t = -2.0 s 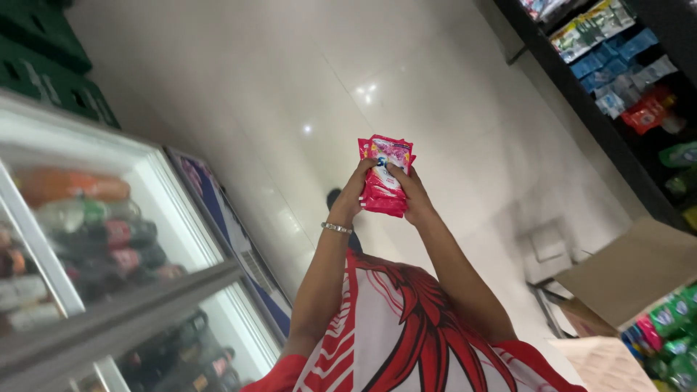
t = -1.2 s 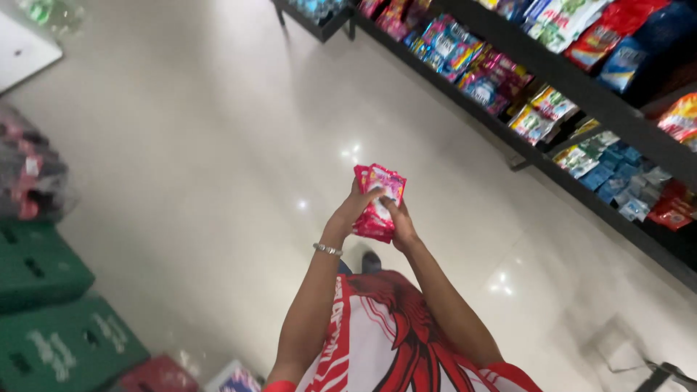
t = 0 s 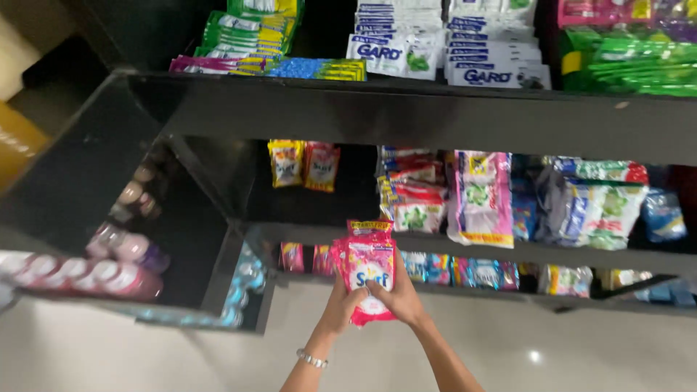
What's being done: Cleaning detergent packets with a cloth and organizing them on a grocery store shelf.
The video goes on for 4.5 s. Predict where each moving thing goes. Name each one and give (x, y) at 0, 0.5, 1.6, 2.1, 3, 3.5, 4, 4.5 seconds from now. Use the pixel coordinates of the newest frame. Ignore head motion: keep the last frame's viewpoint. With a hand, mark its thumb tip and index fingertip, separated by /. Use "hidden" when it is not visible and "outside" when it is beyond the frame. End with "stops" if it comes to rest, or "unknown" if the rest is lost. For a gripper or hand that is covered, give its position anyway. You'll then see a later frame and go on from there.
bundle of pink Surf packets: (369, 272) (356, 204) (359, 140) (360, 146) (344, 136) stops
bunch of red and white Ariel packets: (413, 191) (413, 191) (413, 191) (413, 191) (385, 178) (384, 176) (380, 179) (384, 182)
left hand: (363, 290)/(357, 257) (347, 225)/(342, 191) (359, 147)/(361, 143) (352, 141)/(338, 121) (399, 201)/(395, 160) (398, 201)/(397, 170) (396, 205)/(396, 158) (394, 205)/(390, 161)
right hand: (367, 282)/(386, 242) (353, 218)/(370, 189) (364, 120)/(365, 124) (359, 123)/(380, 115) (389, 134)/(396, 121) (380, 130)/(398, 113) (374, 133)/(390, 122) (376, 135)/(389, 118)

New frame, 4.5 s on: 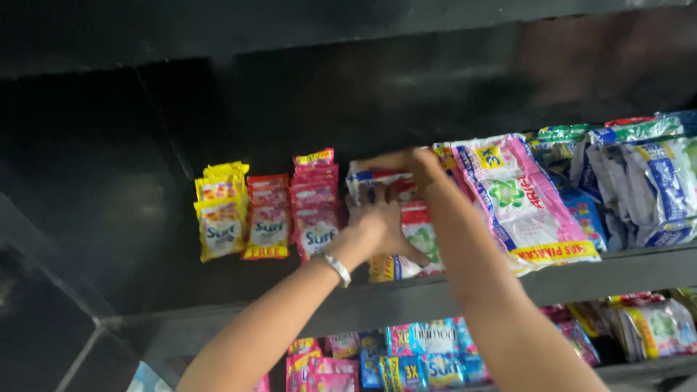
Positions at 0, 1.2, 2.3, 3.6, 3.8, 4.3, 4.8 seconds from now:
bunch of red and white Ariel packets: (394, 220) (392, 220) (418, 236) hidden hidden hidden hidden
left hand: (421, 269)/(392, 200) (406, 240)/(400, 206) (401, 173)/(374, 170) unknown
right hand: (360, 173)/(373, 154) (388, 194)/(382, 177) (394, 137)/(410, 125) unknown

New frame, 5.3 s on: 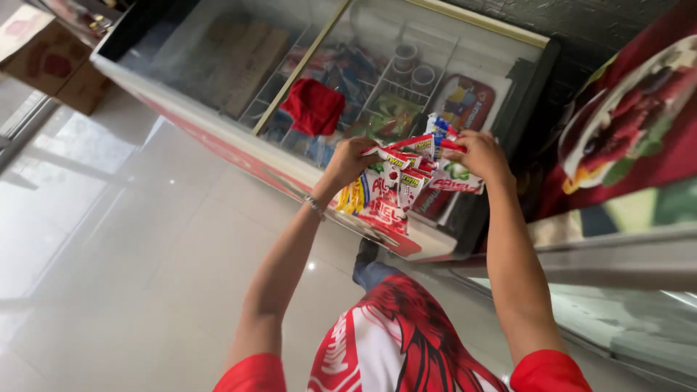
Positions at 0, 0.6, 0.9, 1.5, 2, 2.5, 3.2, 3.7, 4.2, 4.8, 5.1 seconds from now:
bunch of red and white Ariel packets: (405, 174) (421, 147) (410, 154) stops
red cloth: (314, 106) (314, 106) (314, 106) (314, 106) (327, 102) (282, 70) (272, 145) (267, 64) (251, 62) (230, 58) (246, 26)
red and white Ariel packet: hidden (360, 152) (338, 149) (299, 107) (277, 87) (264, 87) (295, 118) (314, 97) (317, 102) (264, 62) (253, 78)
left hand: (378, 163)/(375, 152) (358, 129)/(361, 98) (339, 158)/(337, 147) (297, 93)/(310, 99) (266, 80)/(278, 84) (257, 78)/(276, 82) (269, 99)/(291, 98) (270, 78)/(296, 79) (277, 75)/(299, 88) (229, 26)/(252, 36) (226, 39)/(244, 51)
right hand: (445, 159)/(453, 148) (422, 137)/(440, 125) (371, 157)/(384, 158) (331, 110)/(335, 117) (311, 106)/(329, 100) (261, 64)/(284, 54) (300, 132)/(305, 111) (249, 67)/(278, 57) (233, 65)/(257, 46) (214, 60)/(233, 43) (229, 30)/(248, 20)

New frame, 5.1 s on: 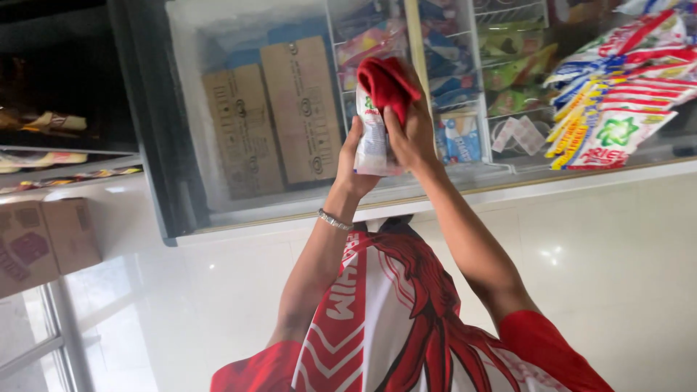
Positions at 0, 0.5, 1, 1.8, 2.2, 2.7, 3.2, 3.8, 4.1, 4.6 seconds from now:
red cloth: (388, 87) (390, 137) (509, 166) (666, 173) (627, 150) (664, 180) (596, 170) (447, 117) (402, 167) (478, 193)
red and white Ariel packet: (374, 131) (319, 125) (319, 132) stops
red and white Ariel packet: (615, 138) (615, 138) (615, 138) (618, 137) (591, 135) (606, 139) (563, 144) (406, 128) (403, 85) (485, 140)
left hand: (352, 117)/(382, 116) (333, 106)/(336, 92) (423, 87)/(455, 125) (595, 137)/(576, 124) (582, 138)/(569, 126) (601, 152)/(594, 156) (585, 166)/(593, 129) (390, 120)/(423, 102) (363, 110)/(399, 95) (445, 125)/(456, 82)
right hand: (387, 112)/(396, 78) (412, 131)/(393, 120) (509, 184)/(510, 154) (684, 182)/(671, 152) (641, 156)/(637, 138) (654, 183)/(675, 169) (550, 182)/(613, 145) (425, 124)/(461, 87) (387, 168)/(425, 132) (513, 168)/(491, 127)

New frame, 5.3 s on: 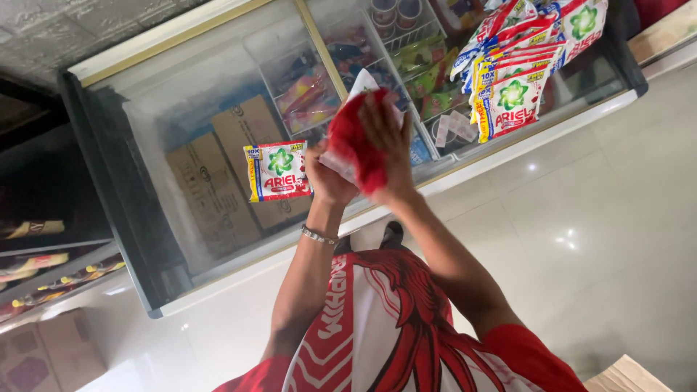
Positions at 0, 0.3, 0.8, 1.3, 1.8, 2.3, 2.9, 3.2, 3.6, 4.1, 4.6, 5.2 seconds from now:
red cloth: (362, 139) (334, 170) (330, 167) (312, 151) (355, 148) (421, 165) (525, 134) (511, 139) (595, 132) (660, 170) (675, 122) (625, 143)
red and white Ariel packet: (359, 125) (353, 128) (303, 154) (259, 147) (282, 165) (282, 172) stops
red and white Ariel packet: (512, 105) (512, 105) (512, 105) (512, 105) (512, 105) (512, 105) (510, 99) (510, 101) (629, 80) (687, 133) (652, 111) outside
left hand: (321, 143)/(355, 118) (313, 145)/(338, 122) (272, 166)/(300, 141) (236, 170)/(253, 143) (300, 186)/(284, 149) (383, 159)/(379, 131) (483, 122)/(469, 128) (488, 128)/(490, 125) (560, 114)/(572, 108) (618, 144)/(626, 144) (607, 115)/(615, 122) (633, 91)/(631, 63)
right hand: (349, 160)/(363, 115) (325, 190)/(317, 158) (319, 185)/(325, 146) (297, 160)/(300, 154) (354, 139)/(352, 127) (426, 163)/(424, 150) (510, 147)/(521, 135) (494, 151)/(501, 134) (563, 136)/(600, 112) (635, 160)/(635, 151) (671, 118)/outside (635, 129)/(613, 106)

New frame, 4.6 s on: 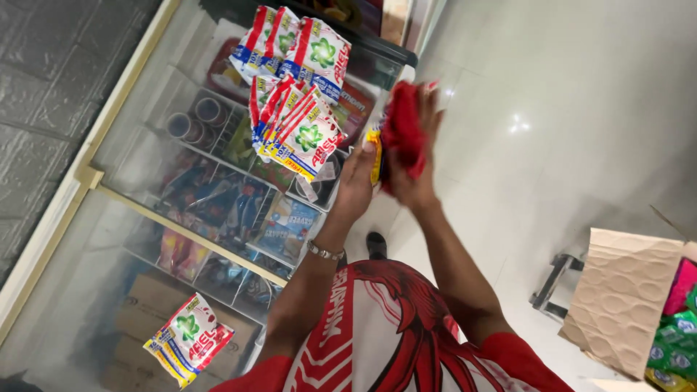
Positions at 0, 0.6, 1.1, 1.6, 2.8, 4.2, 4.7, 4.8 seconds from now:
red cloth: (404, 131) (403, 147) (306, 116) (185, 255) (223, 274) (357, 166) (438, 142) (446, 149)
red and white Ariel packet: (378, 139) (366, 106) (296, 172) (134, 326) outside (206, 315) (206, 315) hidden
red and white Ariel packet: (308, 140) (308, 140) (308, 140) (308, 140) (308, 140) (332, 181) (417, 157) (437, 173)
left hand: (365, 146)/(383, 136) (357, 130)/(344, 104) (296, 176)/(309, 157) (188, 298)/(192, 272) (221, 330)/(184, 321) (330, 179)/(320, 167) (400, 164)/(412, 136) (417, 180)/(429, 125)
right hand: (396, 134)/(423, 96) (397, 135)/(374, 123) (297, 143)/(293, 118) (198, 269)/(179, 249) (220, 266)/(219, 256) (348, 180)/(345, 164) (413, 165)/(410, 150) (428, 171)/(425, 151)

